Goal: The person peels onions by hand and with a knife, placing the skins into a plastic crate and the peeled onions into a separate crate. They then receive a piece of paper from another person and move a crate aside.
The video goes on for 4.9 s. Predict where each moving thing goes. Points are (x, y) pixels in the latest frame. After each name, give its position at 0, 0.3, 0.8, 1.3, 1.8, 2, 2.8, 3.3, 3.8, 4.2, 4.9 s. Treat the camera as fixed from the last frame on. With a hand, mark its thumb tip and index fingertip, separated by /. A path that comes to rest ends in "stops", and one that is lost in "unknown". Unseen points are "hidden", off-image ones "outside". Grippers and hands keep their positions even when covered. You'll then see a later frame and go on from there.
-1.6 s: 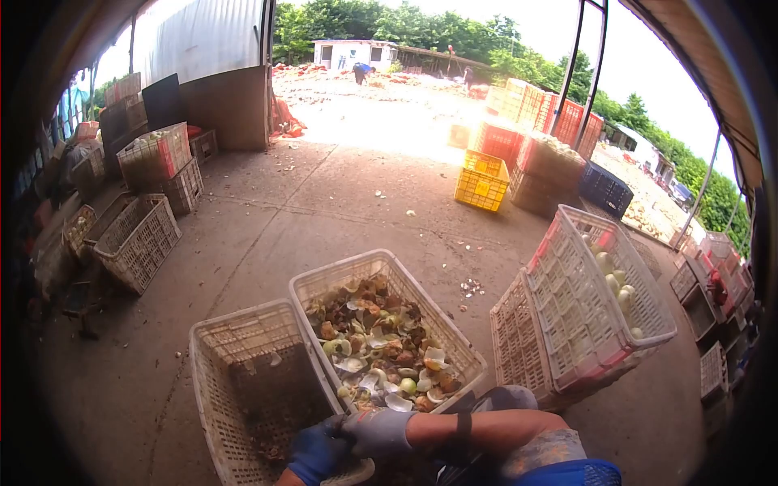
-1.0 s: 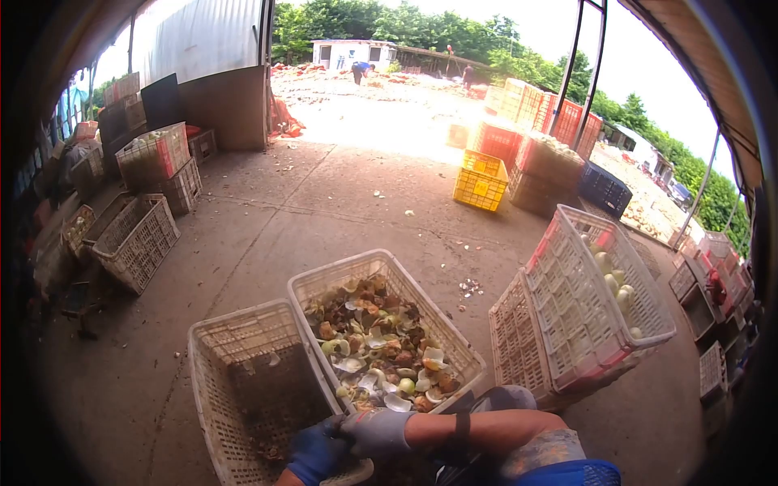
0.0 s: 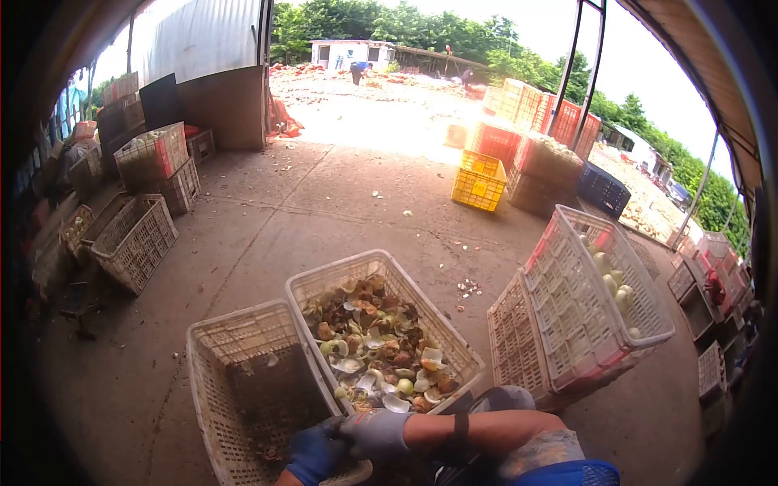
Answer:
curved peeling knife: hidden hidden hidden hidden hidden hidden hidden hidden (319, 399) (288, 408) (233, 436)
left hand: (346, 438)/(347, 424) (349, 438)/(349, 424) (345, 439)/(346, 423) (348, 440)/(348, 424) (347, 439)/(348, 425) (347, 439)/(347, 425) (346, 440)/(347, 425) (352, 441)/(350, 424) (334, 423)/(328, 413) (307, 426)/(297, 414) (253, 441)/(243, 432)
right hand: (358, 452)/(343, 440) (360, 451)/(350, 442) (361, 452)/(347, 442) (360, 453)/(346, 443) (360, 454)/(340, 441) (360, 454)/(339, 440) (360, 454)/(339, 440) (360, 452)/(352, 443) (406, 413)/(402, 398) (422, 430)/(416, 416) (411, 431)/(409, 421)

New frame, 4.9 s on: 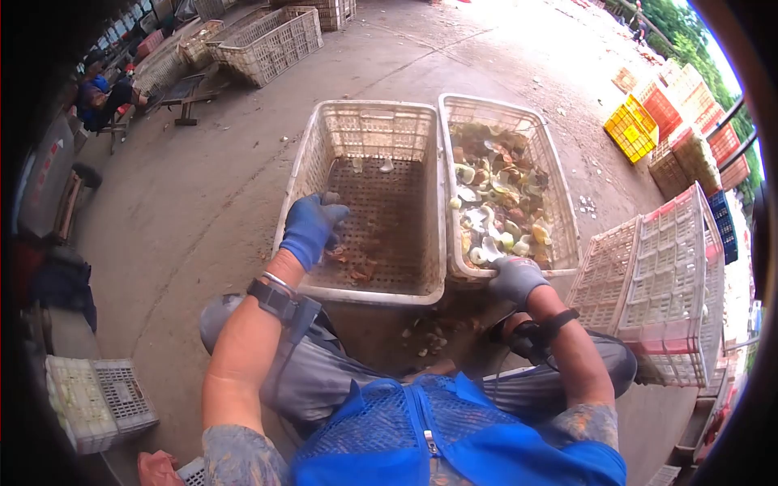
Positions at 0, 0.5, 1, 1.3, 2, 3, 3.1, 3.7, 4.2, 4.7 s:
empty white plastic crate: (367, 204) (367, 204) (374, 204) (361, 175) (340, 106) (542, 64) (564, 77) (620, 135) (605, 118) (605, 118)
curved peeling knife: (325, 199) (300, 187) (265, 199) (265, 196) (293, 165) (369, 150) (379, 150) (378, 167) (384, 175) (379, 160)
left hand: (346, 209)/(337, 201) (321, 202)/(315, 193) (289, 209)/(287, 194) (291, 220)/(293, 191) (319, 172)/(317, 161) (394, 168)/(386, 162) (401, 167)/(392, 164) (392, 205)/(396, 190) (396, 201)/(396, 183) (396, 190)/(393, 175)
right hand: (496, 281)/(497, 273) (463, 269)/(463, 238) (386, 308)/(376, 282) (367, 257)/(368, 253) (339, 100)/(341, 102) (583, 71)/(584, 76) (602, 81)/(603, 87) (609, 100)/(627, 101) (577, 104)/(577, 106) (475, 248)/(478, 228)

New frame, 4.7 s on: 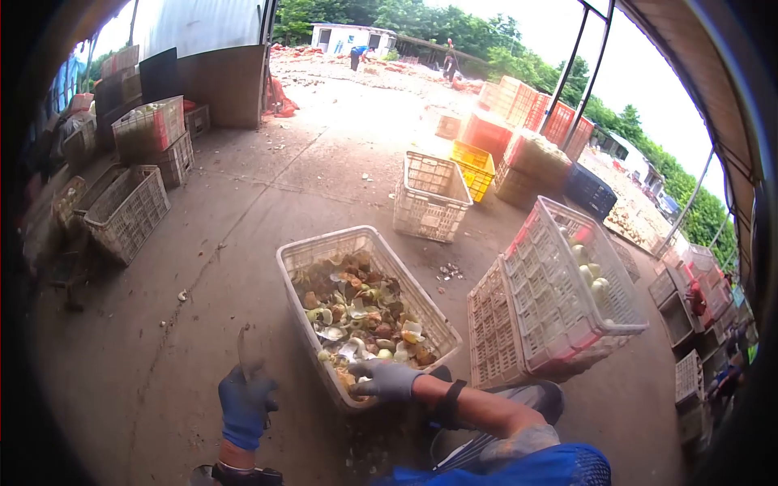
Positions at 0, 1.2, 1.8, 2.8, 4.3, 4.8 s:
curved peeling knife: (243, 358) (201, 395) (217, 407) (238, 403) (243, 405) (246, 406)
left hand: (267, 381)/(260, 364) (224, 404)/(213, 384) (217, 406)/(236, 397) (262, 422)/(262, 405) (252, 412)/(265, 405) (255, 411)/(267, 404)
right hand: (355, 390)/(350, 369) (384, 396)/(374, 391) (386, 394)/(373, 390) (370, 393)/(371, 387) (387, 395)/(371, 387) (386, 396)/(371, 388)

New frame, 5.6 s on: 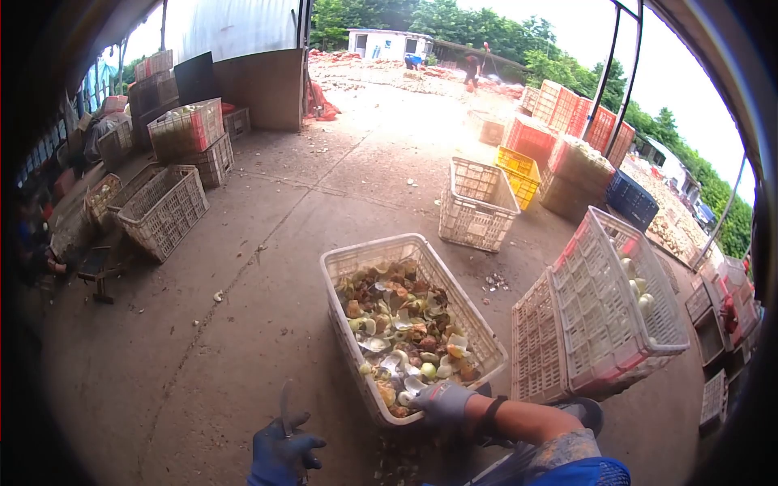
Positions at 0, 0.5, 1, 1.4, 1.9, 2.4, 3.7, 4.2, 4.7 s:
curved peeling knife: (286, 420) (293, 421) (300, 421) (302, 422) (303, 423) (304, 423) hidden hidden hidden
left hand: (306, 435)/(311, 427) (313, 440)/(320, 436) (322, 440)/(313, 421) (324, 440)/(314, 422) (326, 441)/(316, 424) (327, 441)/(318, 423) (348, 354)/(339, 355) (361, 342)/(347, 340) (368, 339)/(355, 339)
right hand: (428, 412)/(415, 406) (428, 412)/(415, 405) (428, 411)/(416, 404) (428, 411)/(417, 405) (428, 411)/(416, 404) (429, 413)/(418, 406) (464, 329)/(475, 307) (468, 323)/(471, 323) (478, 344)/(483, 344)

